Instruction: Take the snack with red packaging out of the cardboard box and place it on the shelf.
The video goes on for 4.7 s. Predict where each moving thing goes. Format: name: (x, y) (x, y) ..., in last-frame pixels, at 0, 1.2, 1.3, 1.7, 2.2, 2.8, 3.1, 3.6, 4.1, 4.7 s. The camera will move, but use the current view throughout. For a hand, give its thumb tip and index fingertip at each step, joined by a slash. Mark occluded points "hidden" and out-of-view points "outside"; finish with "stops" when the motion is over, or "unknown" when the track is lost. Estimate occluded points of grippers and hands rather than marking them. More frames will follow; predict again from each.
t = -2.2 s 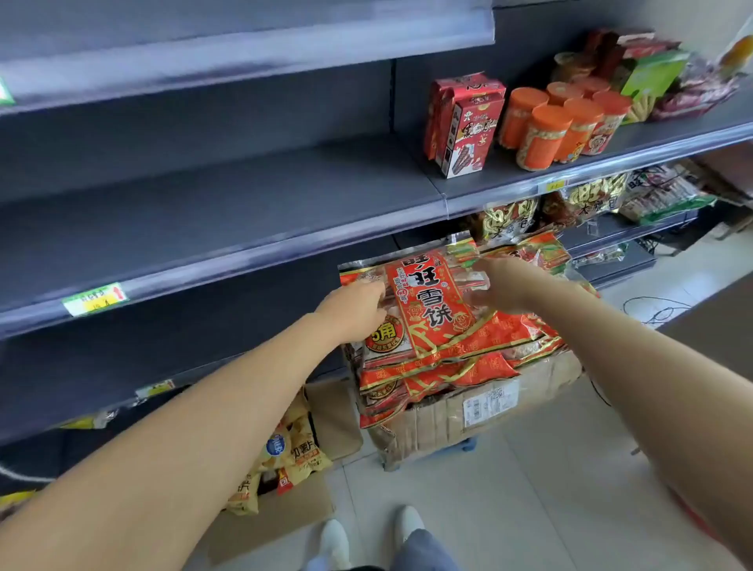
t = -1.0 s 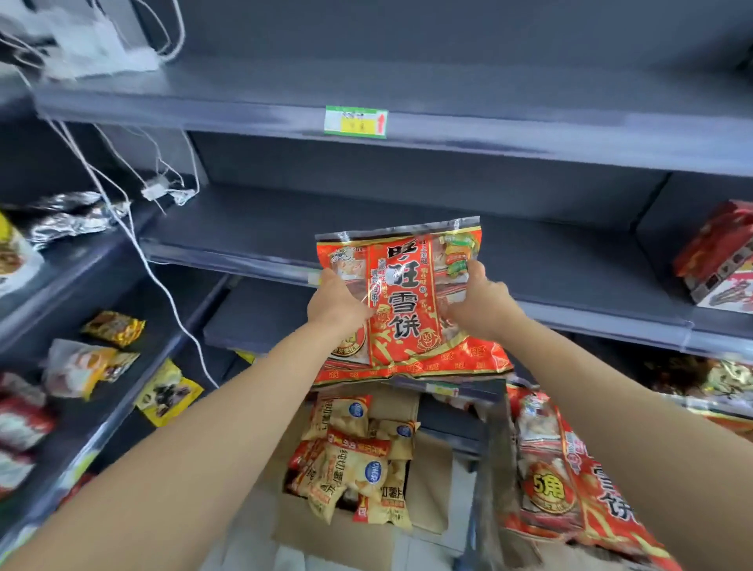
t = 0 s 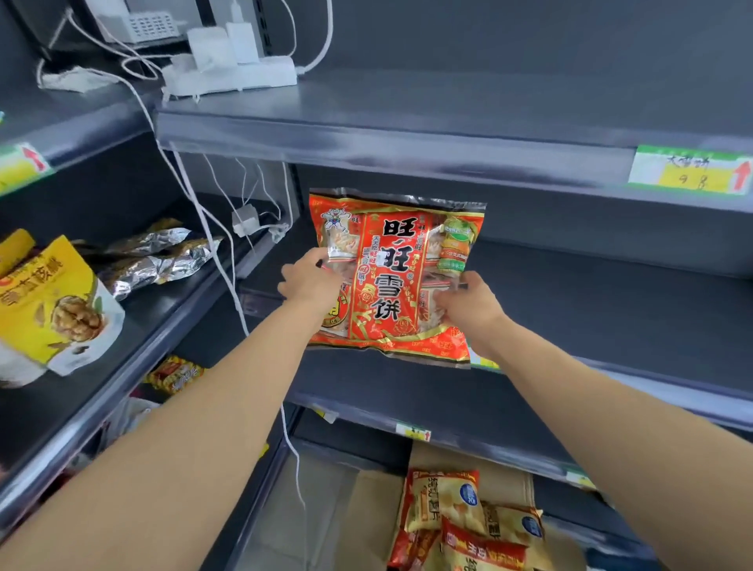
red rice cracker bag: (392, 277) (396, 197) (397, 197) (391, 199) (368, 208) stops
red rice cracker bag: hidden hidden hidden hidden hidden outside outside outside outside (454, 306)
left hand: (331, 276)/(333, 250) (334, 216)/(325, 191) (337, 218)/(326, 191) (343, 226)/(346, 210) (514, 298)/(532, 292) outside outside outside outside (377, 281)/(379, 277)
right hand: (434, 290)/(444, 279) (388, 233)/(407, 216) (381, 235)/(406, 214) (391, 244)/(401, 230) (546, 321)/(554, 301) outside outside outside outside (515, 290)/(513, 298)

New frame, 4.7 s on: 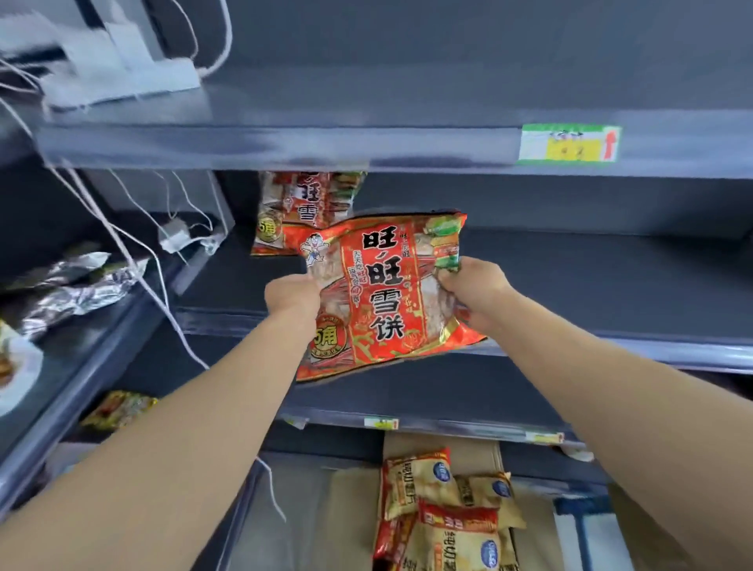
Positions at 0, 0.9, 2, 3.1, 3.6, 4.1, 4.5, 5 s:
red rice cracker bag: (382, 294) (294, 226) stops
red rice cracker bag: outside outside outside outside outside outside (521, 240) (442, 206)
left hand: (310, 281)/(313, 277) (252, 230)/(253, 215) outside outside outside (750, 312)/(735, 296) (472, 246)/(461, 228) (402, 217)/(382, 200)
right hand: (442, 272)/(439, 279) (332, 246)/(327, 232) outside outside outside outside (589, 241)/(575, 240) (495, 227)/(481, 221)

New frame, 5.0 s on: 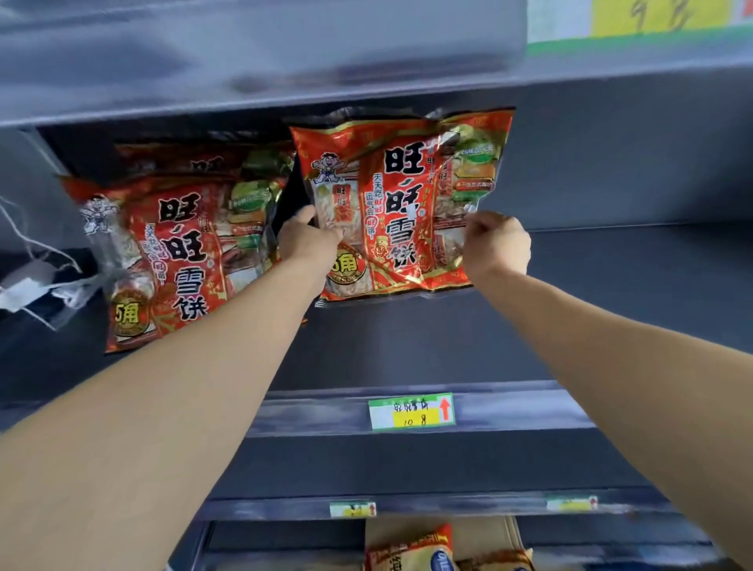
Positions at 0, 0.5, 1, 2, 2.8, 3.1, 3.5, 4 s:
red rice cracker bag: (400, 206) (376, 184) (373, 192) hidden (655, 283) stops
left hand: (343, 228)/(315, 206) (324, 217)/(307, 190) (386, 251)/(393, 233) outside unknown
right hand: (480, 229)/(459, 222) (421, 217)/(427, 201) (458, 260)/(445, 238) outside outside outside outside unknown

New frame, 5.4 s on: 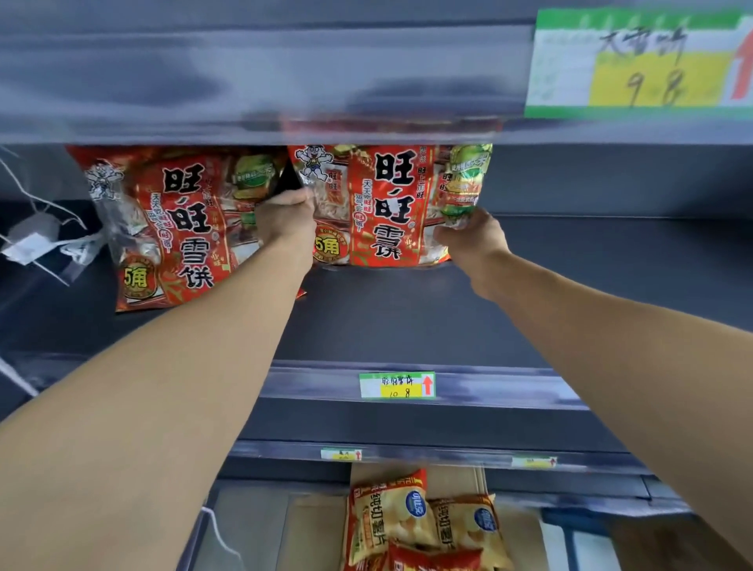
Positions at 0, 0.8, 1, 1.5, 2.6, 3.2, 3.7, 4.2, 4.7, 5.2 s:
red rice cracker bag: outside outside outside outside outside outside outside (620, 198) (566, 185) (568, 185)
left hand: (313, 207)/(314, 192) (403, 253)/(401, 242) (573, 315)/(574, 300) outside outside outside (661, 303)/(685, 290) (528, 221)/(559, 208) (507, 194)/(527, 185) (552, 223)/(540, 200)
right hand: (438, 227)/(446, 212) (474, 269)/(475, 259) (604, 339)/(599, 316) outside outside outside outside (681, 238)/(666, 229) (640, 208)/(634, 189) (656, 238)/(642, 214)

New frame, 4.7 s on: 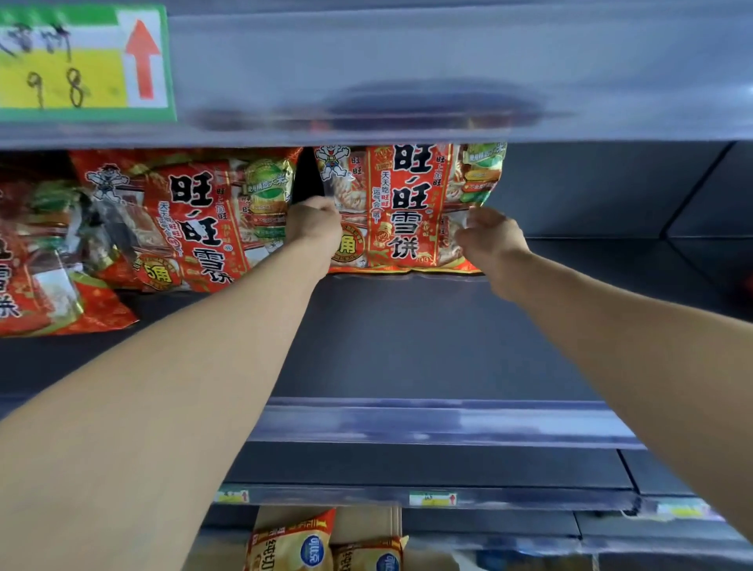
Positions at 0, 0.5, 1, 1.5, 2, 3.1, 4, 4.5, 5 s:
red rice cracker bag: (406, 206) (406, 206) (394, 229) stops
red rice cracker bag: outside outside outside outside outside outside (401, 266) (399, 255) (367, 237)
left hand: (333, 215)/(349, 206) (366, 243)/(363, 221) outside outside outside outside (329, 244)/(318, 221) (334, 247)/(314, 213) (509, 331)/(514, 305)
right hand: (459, 227)/(463, 208) (461, 257)/(459, 233) outside outside outside outside (488, 247)/(469, 233) (472, 254)/(461, 230) (627, 315)/(595, 294)

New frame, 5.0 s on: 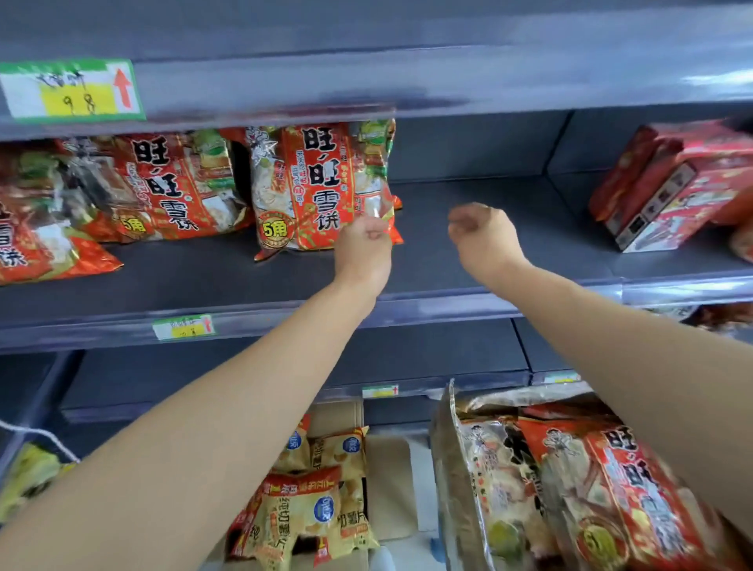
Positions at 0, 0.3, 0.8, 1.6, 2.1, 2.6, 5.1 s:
red rice cracker bag: (629, 494) (629, 494) (585, 467) (567, 455) (603, 365) (500, 207) hidden
red rice cracker bag: hidden hidden hidden hidden (618, 500) (618, 500) (609, 485)
left hand: (382, 238)/(389, 223) (564, 361)/(573, 354) (616, 489)/(563, 466) (633, 490)/(600, 480) (700, 427)/(645, 385) (523, 236)/(474, 203) (597, 471)/(556, 451)
right hand: (457, 224)/(445, 213) (619, 343)/(603, 346) (704, 508)/(700, 498) (685, 503)/(695, 506) outside (589, 222)/(623, 209) (674, 493)/(668, 486)

